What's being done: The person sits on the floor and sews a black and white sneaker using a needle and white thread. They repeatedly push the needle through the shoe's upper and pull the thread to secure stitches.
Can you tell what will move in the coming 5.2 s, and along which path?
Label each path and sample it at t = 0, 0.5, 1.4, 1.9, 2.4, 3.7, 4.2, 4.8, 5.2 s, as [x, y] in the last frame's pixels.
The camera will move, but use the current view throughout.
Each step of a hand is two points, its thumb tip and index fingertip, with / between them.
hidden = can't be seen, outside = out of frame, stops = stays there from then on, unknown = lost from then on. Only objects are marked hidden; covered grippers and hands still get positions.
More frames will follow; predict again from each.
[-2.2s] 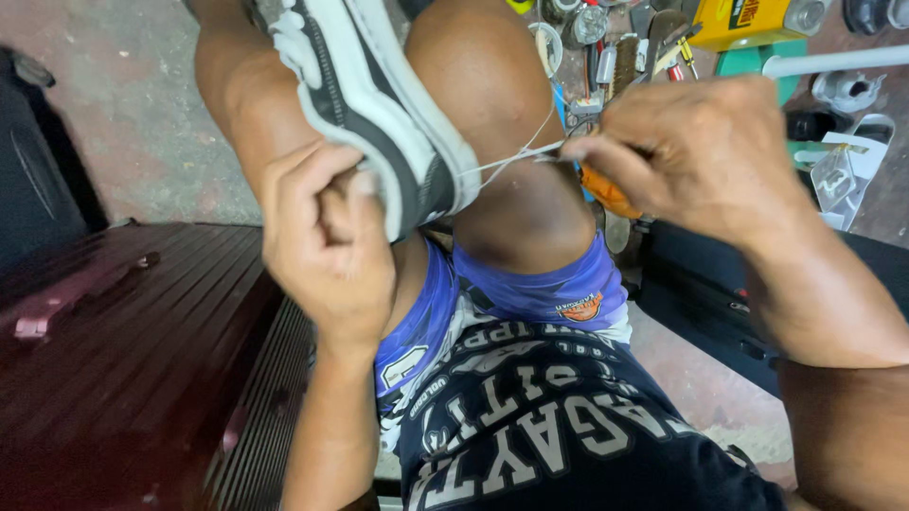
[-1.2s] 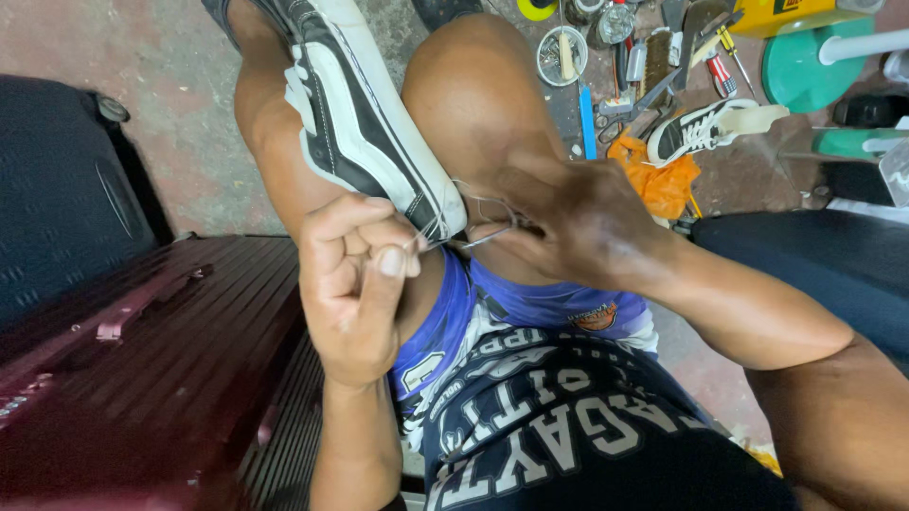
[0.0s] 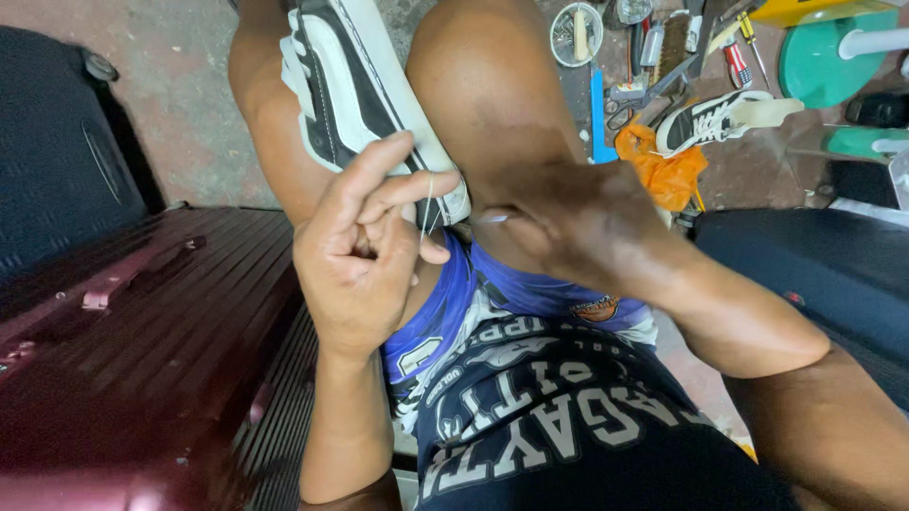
black and white sneaker: [362, 97] [360, 112] [342, 127] [341, 123] [333, 132] [378, 112] [374, 126] [381, 139] [364, 169]
orange-handled sewing awl: [504, 217] [498, 159] [502, 208] [473, 250] hidden [536, 179] [521, 190] [596, 166] [515, 187]
white thread: [430, 202] [387, 233] [440, 245] [448, 253] [441, 204] [347, 218] [279, 225] [285, 225] [298, 225]
left hand: [402, 217]/[390, 145] [365, 229]/[347, 180] [373, 230]/[362, 188] [478, 255]/[405, 165] [485, 260]/[384, 154] [294, 239]/[273, 297] [374, 229]/[374, 205] [407, 239]/[387, 254] [406, 266]/[402, 267]
right hand: [488, 237]/[474, 185] [475, 173]/[443, 91] [495, 252]/[502, 249] [452, 264]/[455, 231] unknown

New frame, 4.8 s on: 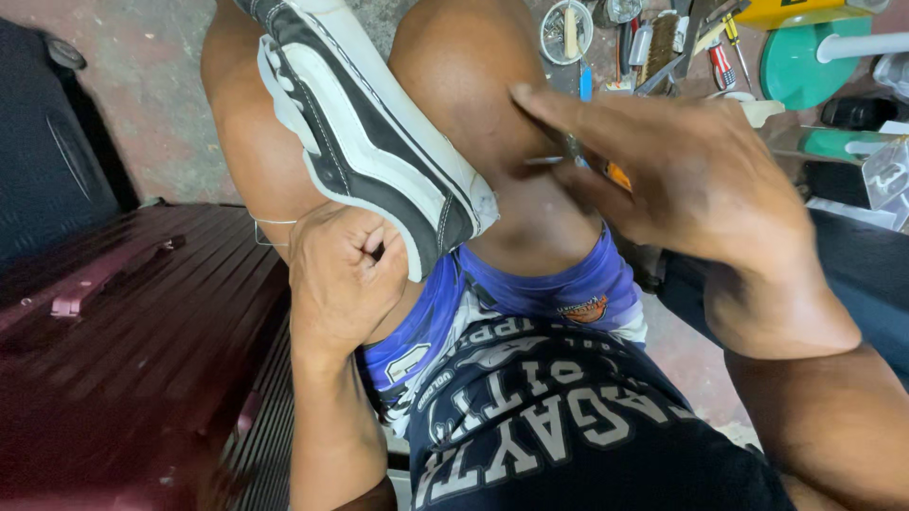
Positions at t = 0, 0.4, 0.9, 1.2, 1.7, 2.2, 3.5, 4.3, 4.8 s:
black and white sneaker: [369, 135] [353, 166] [361, 172] [372, 160] [384, 148] [370, 147] [375, 141] [376, 145] [383, 141]
orange-handled sewing awl: [589, 165] [508, 186] [495, 205] [584, 223] [617, 200] [497, 203] hidden [510, 228] [496, 209]
white thread: [270, 224] [284, 224] [287, 225] [514, 247] [528, 224] [278, 202] [509, 184] [507, 168] [512, 153]
left hand: [397, 238]/[376, 254] [396, 266]/[392, 266] [403, 276]/[398, 265] [409, 264]/[410, 265] [416, 251]/[414, 227] [423, 242]/[431, 229] [431, 231]/[401, 243] [435, 227]/[410, 237] [446, 223]/[398, 256]
right hand: [555, 191]/[518, 96] [456, 193]/[423, 157] [470, 213]/[483, 201] [565, 256]/[556, 246] [565, 232]/[575, 241] [444, 199]/[471, 214] [754, 103]/[729, 121] [534, 227]/[489, 209] [529, 241]/[494, 201]

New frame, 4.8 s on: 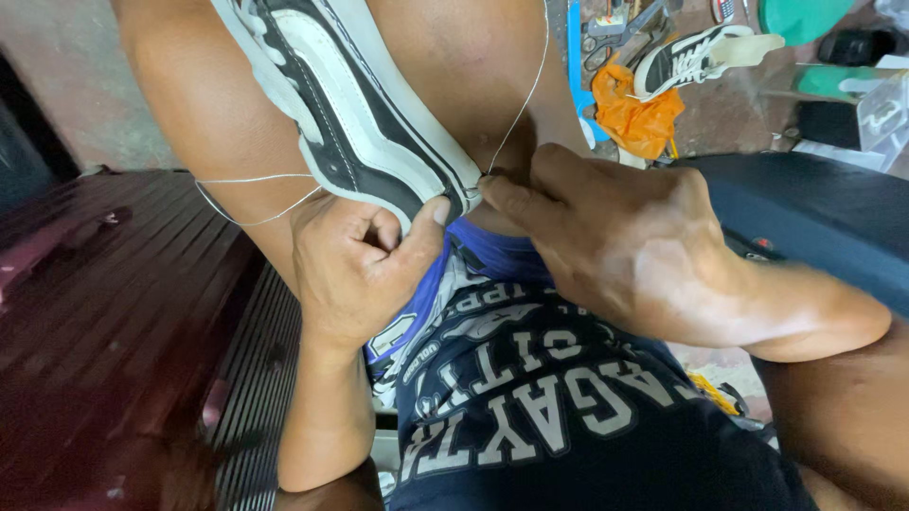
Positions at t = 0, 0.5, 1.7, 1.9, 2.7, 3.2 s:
black and white sneaker: [362, 111] [362, 94] [391, 119] [375, 119] [368, 126] [362, 117]
orange-handled sewing awl: [497, 192] [455, 184] [568, 171] [504, 183] [490, 189] [490, 186]
white thread: [514, 125] [259, 165] [279, 209] [258, 192] [246, 193] [246, 193]
left hand: [438, 207]/[385, 246] [435, 193]/[400, 222] [315, 301]/[321, 298] [354, 225]/[373, 235] [402, 216]/[396, 224] [402, 215]/[388, 229]
right hand: [534, 227]/[495, 182] [496, 210]/[484, 177] [537, 193]/[532, 173] [533, 196]/[522, 183] [508, 201]/[503, 184] [475, 212]/[534, 191]

